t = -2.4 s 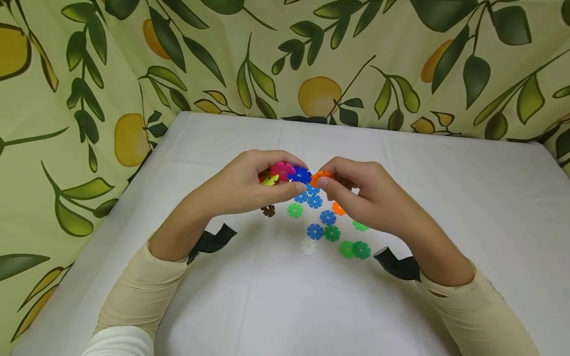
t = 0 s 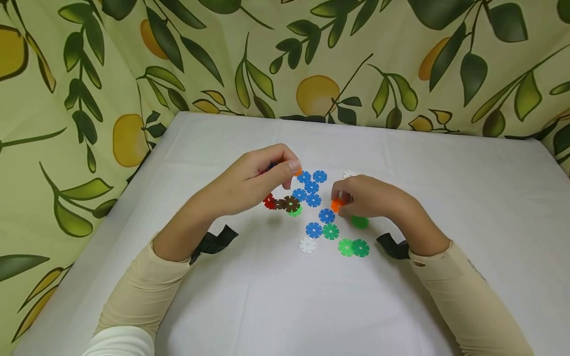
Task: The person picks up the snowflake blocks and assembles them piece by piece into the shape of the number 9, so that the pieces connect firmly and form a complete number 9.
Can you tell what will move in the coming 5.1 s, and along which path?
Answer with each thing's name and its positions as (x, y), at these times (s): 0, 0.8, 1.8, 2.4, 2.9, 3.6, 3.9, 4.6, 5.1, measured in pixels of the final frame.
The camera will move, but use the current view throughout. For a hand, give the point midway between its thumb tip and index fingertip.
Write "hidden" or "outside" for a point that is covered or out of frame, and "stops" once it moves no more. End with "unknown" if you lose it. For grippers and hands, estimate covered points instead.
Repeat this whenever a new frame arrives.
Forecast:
multicolored snowflake block chain: (274, 202) (274, 199) (277, 206) (283, 212) (284, 210) (283, 202) (281, 206) (281, 182) (278, 181)
orange snowflake block: (297, 171) (293, 168) (304, 184) (304, 195) hidden hidden hidden (293, 176) (284, 170)
orange snowflake block: (338, 206) (334, 192) (320, 189) (318, 199) (316, 200) (311, 189) (309, 194) (311, 180) (301, 170)
left hand: (297, 172) (297, 168) (303, 182) (307, 190) (302, 192) (297, 183) (297, 186) (314, 183) (300, 176)
right hand: (340, 211) (339, 201) (330, 203) (333, 210) (329, 213) (322, 202) (321, 204) (324, 184) (354, 171)

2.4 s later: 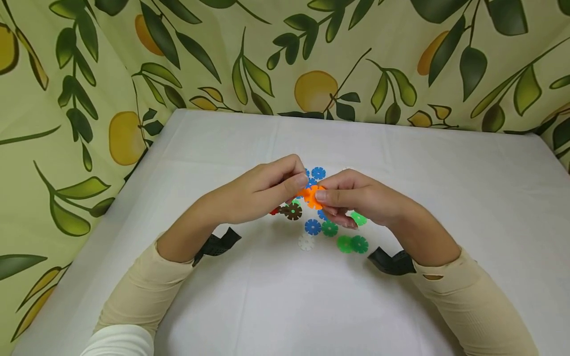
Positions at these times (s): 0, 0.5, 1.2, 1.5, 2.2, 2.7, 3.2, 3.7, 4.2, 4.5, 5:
multicolored snowflake block chain: (281, 210) (281, 208) (280, 200) (279, 204) (278, 180) (275, 179) (270, 194) stops
orange snowflake block: (302, 193) hidden hidden hidden (291, 173) (282, 167) (277, 162) stops
orange snowflake block: (314, 197) (313, 199) (308, 187) (307, 192) (306, 177) (296, 168) (289, 161) stops
white snowflake block: (347, 175) (347, 175) (347, 175) (347, 175) (347, 175) (347, 175) (347, 175) (345, 180) (348, 182) (350, 183) (352, 185)
left hand: (304, 187) (300, 189) (294, 181) (295, 184) (312, 180) (298, 173) (293, 168) stops
right hand: (331, 207) (328, 210) (320, 199) (319, 201) (322, 181) (352, 168) (350, 177) (343, 185) (348, 189) (349, 189) (352, 199)

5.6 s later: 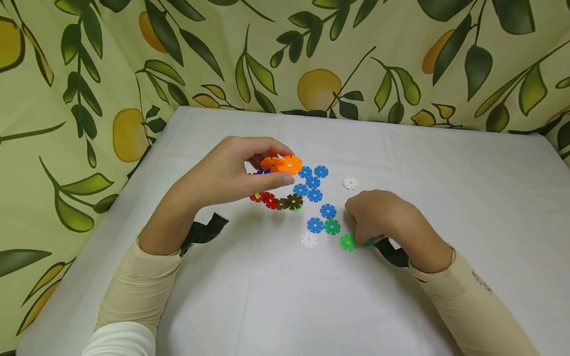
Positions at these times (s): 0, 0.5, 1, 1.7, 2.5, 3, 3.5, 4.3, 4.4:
multicolored snowflake block chain: (269, 196) (267, 197) (269, 199) (268, 195) (277, 184) (279, 186) (282, 187) (276, 212) (275, 212)
orange snowflake block: (279, 164) (279, 165) (281, 167) (283, 161) (292, 174) (292, 179) (296, 184) hidden hidden
orange snowflake block: (291, 165) (292, 166) (294, 169) (296, 163) (305, 179) (305, 184) (307, 190) (290, 173) (288, 172)
white snowflake block: (351, 183) (351, 183) (351, 181) (336, 170) (324, 180) (323, 184) (322, 189) (303, 167) (302, 166)
dark green snowflake block: (366, 242) (371, 232) stops
left hand: (293, 171) (293, 173) (295, 175) (300, 167) (308, 183) (309, 187) (312, 196) (301, 175) (300, 174)
right hand: (364, 235) (368, 224) (354, 185) (338, 178) (326, 194) (327, 198) (327, 203) (331, 176) (337, 176)

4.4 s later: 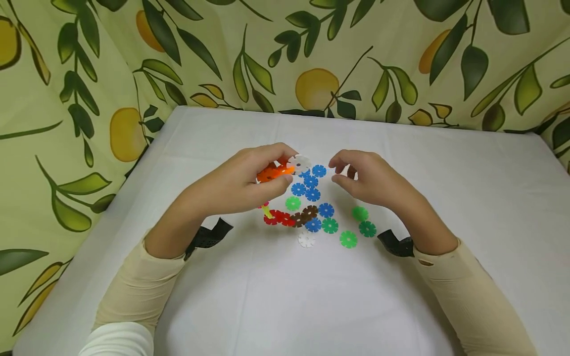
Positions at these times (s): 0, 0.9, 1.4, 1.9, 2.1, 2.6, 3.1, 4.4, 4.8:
multicolored snowflake block chain: (273, 211) (270, 201) (272, 198) (279, 203) (279, 206) (282, 205) (283, 207) (266, 175) (265, 174)
white snowflake block: (299, 165) (299, 164) (300, 160) (310, 178) (312, 182) (311, 183) (312, 183) (275, 168) (273, 165)
white snowflake block: hidden (343, 182) (329, 177) (323, 188) (322, 192) (319, 190) (320, 190) (293, 174) (293, 171)
left hand: (298, 173) (300, 168) (299, 162) (309, 180) (309, 185) (308, 186) (308, 184) (297, 181) (296, 178)
right hand: (335, 175) (353, 189) (336, 186) (332, 199) (329, 199) (325, 194) (324, 193) (287, 168) unknown

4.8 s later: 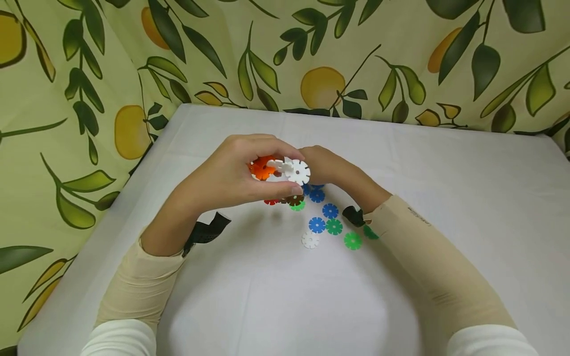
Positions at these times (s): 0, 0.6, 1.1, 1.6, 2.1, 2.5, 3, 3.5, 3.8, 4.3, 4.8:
multicolored snowflake block chain: (271, 174) (269, 173) (271, 184) (281, 191) (282, 195) (276, 194) (272, 210) (273, 211) (272, 211) (279, 213) (290, 213)
white snowflake block: (281, 166) (279, 161) (286, 175) (297, 183) (293, 187) hidden hidden hidden hidden hidden hidden
white snowflake block: (298, 172) (298, 169) (303, 183) (312, 193) (310, 193) (284, 186) (275, 181) (270, 171) hidden hidden hidden
white snowflake block: hidden (319, 183) (322, 192) (331, 198) (328, 194) (303, 188) (294, 185) (292, 176) (293, 175) (303, 184) (307, 198)
white snowflake block: (310, 240) (310, 240) (310, 240) (310, 240) (310, 240) (310, 240) (311, 243) (312, 247) (314, 213) (321, 198) (319, 205)
left hand: (302, 179) (302, 174) (308, 191) (318, 199) (319, 200) (296, 193) (296, 192) (296, 179) (294, 171) (301, 182) (303, 204)

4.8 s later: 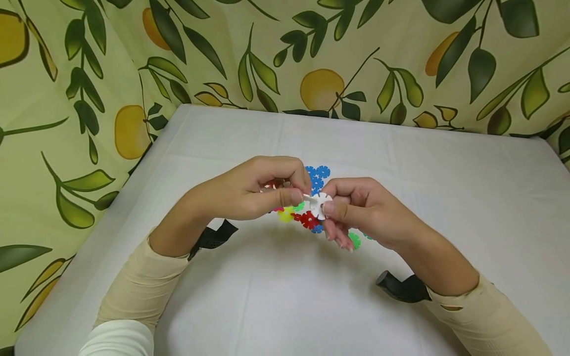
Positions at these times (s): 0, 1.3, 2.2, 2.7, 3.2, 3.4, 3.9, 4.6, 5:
multicolored snowflake block chain: (290, 213) (296, 193) (306, 219) (307, 198) (289, 194) (278, 189) (276, 194) (284, 202) (295, 213)
white snowflake block: hidden (260, 151) (260, 193) (255, 175) (249, 157) (247, 149) (252, 156) (265, 168) (280, 181)
white snowflake block: hidden (266, 137) (266, 177) (262, 160) (257, 143) (252, 141) (258, 149) hidden hidden
white snowflake block: (307, 198) (273, 121) (273, 161) (276, 135) (263, 127) (259, 129) (265, 141) (280, 157) (296, 172)
white snowflake block: (320, 205) (290, 114) (292, 122) (293, 127) (283, 124) (280, 128) (287, 144) (301, 161) (315, 176)
light green snowflake block: (353, 241) (353, 241) (353, 241) (353, 241) (353, 241) (353, 241) (349, 240) (361, 212) (351, 186)
left hand: (303, 203) (272, 115) (292, 130) (297, 130) (291, 129) (291, 134) (297, 148) (309, 165) (323, 181)
right hand: (329, 218) (341, 159) (340, 164) (358, 145) (344, 157) (340, 164) (349, 246) (359, 213) (358, 188)

